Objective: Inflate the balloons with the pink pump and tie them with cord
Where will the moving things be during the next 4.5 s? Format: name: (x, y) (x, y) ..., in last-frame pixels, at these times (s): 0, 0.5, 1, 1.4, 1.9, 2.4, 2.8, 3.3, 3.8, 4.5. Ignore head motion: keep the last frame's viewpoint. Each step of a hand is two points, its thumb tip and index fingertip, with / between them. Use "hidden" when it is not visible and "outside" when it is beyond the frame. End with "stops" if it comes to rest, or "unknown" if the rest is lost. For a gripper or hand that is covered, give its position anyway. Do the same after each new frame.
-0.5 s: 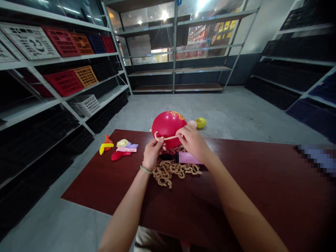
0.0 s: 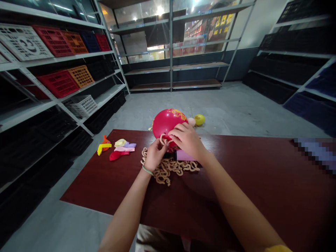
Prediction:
red balloon with gold pattern: (169, 125) (165, 125) (156, 127) (159, 127) (162, 126) (165, 126) (161, 127) (171, 118) (186, 121) hidden
short beige cord: (164, 141) (164, 141) (160, 146) (161, 148) (165, 146) (166, 141) (168, 139) (171, 126) hidden hidden
left hand: (168, 143)/(167, 143) (168, 144)/(167, 144) (163, 142)/(161, 142) (163, 144)/(161, 143) (163, 143)/(162, 143) (163, 142)/(162, 142) (166, 143)/(166, 143) (169, 144)/(159, 129) (158, 139)/(160, 135) (134, 152)/(133, 149)
right hand: (173, 133)/(170, 136) (169, 140)/(168, 141) (168, 143)/(168, 145) (167, 142)/(166, 143) (167, 141)/(168, 142) (172, 135)/(172, 137) (176, 133)/(175, 133) (180, 128)/(178, 126) (175, 132)/(173, 134) (146, 169)/(143, 168)

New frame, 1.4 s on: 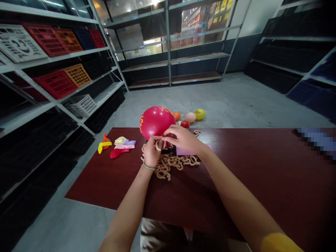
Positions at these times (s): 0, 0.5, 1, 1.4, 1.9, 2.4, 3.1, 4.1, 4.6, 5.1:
red balloon with gold pattern: (157, 122) (160, 122) (163, 122) (159, 122) (169, 113) (184, 116) hidden hidden hidden hidden
short beige cord: (160, 143) (164, 141) (164, 136) (167, 135) (169, 121) hidden hidden hidden hidden hidden
pink hand pump: (183, 151) (183, 151) (183, 151) (183, 151) (183, 151) (183, 151) (183, 151) (184, 152) (191, 149) (185, 148)
light pink balloon: (125, 147) (125, 147) (125, 147) (125, 147) (125, 147) (125, 147) (130, 148) (150, 133) (147, 134) (150, 135)
left hand: (162, 140)/(160, 139) (162, 139)/(161, 139) (161, 138)/(161, 137) (165, 139)/(165, 139) (168, 140)/(157, 125) (157, 135)/(158, 130) (134, 149)/(133, 146) (149, 129)/(153, 131) (146, 132)/(146, 130) (151, 133)/(149, 131)
right hand: (166, 138)/(165, 138) (165, 136)/(167, 138) (171, 131)/(171, 132) (175, 129)/(174, 129) (178, 123)/(176, 121) (174, 127)/(172, 129) (146, 165)/(143, 165) (191, 155)/(187, 143) (198, 154)/(195, 143) (193, 156)/(192, 143)

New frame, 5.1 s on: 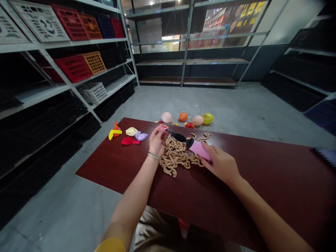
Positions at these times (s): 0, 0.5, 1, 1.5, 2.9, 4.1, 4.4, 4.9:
pink hand pump: (196, 147) (196, 147) (196, 146) (193, 148) (205, 147) (216, 146) (206, 145) (206, 146)
light pink balloon: (163, 129) (167, 131) (168, 130) (159, 134) (173, 108) (189, 94) (142, 80) (171, 100)
left hand: (164, 128)/(162, 125) (170, 129)/(167, 126) (175, 132)/(162, 124) (166, 129)/(169, 129) (184, 111)/(185, 120) (195, 112)/(196, 121) (163, 94)/(165, 103) (184, 115)/(185, 123)

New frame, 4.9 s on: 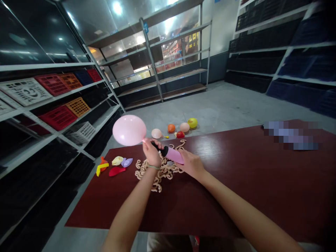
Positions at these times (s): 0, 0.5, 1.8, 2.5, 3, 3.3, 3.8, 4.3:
light pink balloon: (130, 130) (125, 133) (125, 141) (125, 138) (103, 123) (117, 134) (122, 130) (103, 125)
left hand: (146, 136)/(151, 141) (146, 135)/(154, 139) (145, 138)/(151, 141) (145, 136)/(151, 139) (130, 128)/(137, 133) (145, 134)/(150, 139) (148, 130)/(154, 135) (134, 126)/(140, 131)

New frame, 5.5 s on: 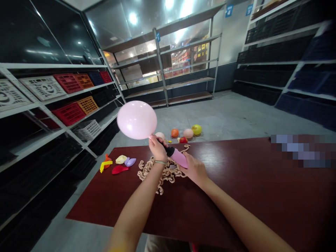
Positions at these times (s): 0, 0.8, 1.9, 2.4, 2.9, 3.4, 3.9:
pink hand pump: (177, 156) (176, 159) (174, 161) (169, 164) stops
light pink balloon: (137, 120) (127, 128) (161, 134) (159, 138) (163, 139) (168, 137) (168, 134)
left hand: (150, 133)/(156, 138) (142, 140)/(148, 143) (156, 156)/(158, 161) (159, 158)/(159, 160) (159, 158)/(159, 159) (156, 155)/(158, 160) (154, 154)/(155, 156)
right hand: (181, 164)/(183, 155) (180, 166)/(182, 156) (181, 165)/(179, 158) (167, 159)/(155, 154) (161, 155)/(154, 153) (162, 150)/(157, 151) (164, 150)/(155, 151)

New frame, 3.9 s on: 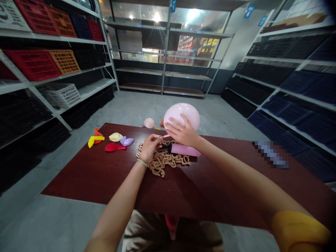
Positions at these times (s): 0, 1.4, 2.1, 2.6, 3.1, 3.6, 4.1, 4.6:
light pink balloon: (182, 120) (172, 124) (171, 125) (170, 128) (171, 125) (170, 124) (163, 118) (155, 121)
short beige cord: hidden (170, 146) (169, 139) (156, 122) (156, 133) (157, 134) (156, 134) (154, 137)
left hand: (164, 137)/(162, 139) (163, 137)/(160, 139) (162, 138)/(161, 140) (161, 139)/(161, 140) (159, 138)/(159, 138) (155, 133)/(154, 135) (152, 132)/(152, 133) (148, 132)/(147, 134)
right hand: (173, 135)/(163, 134) (175, 142)/(174, 143) (174, 131)/(175, 134) (159, 118)/(158, 117) unknown

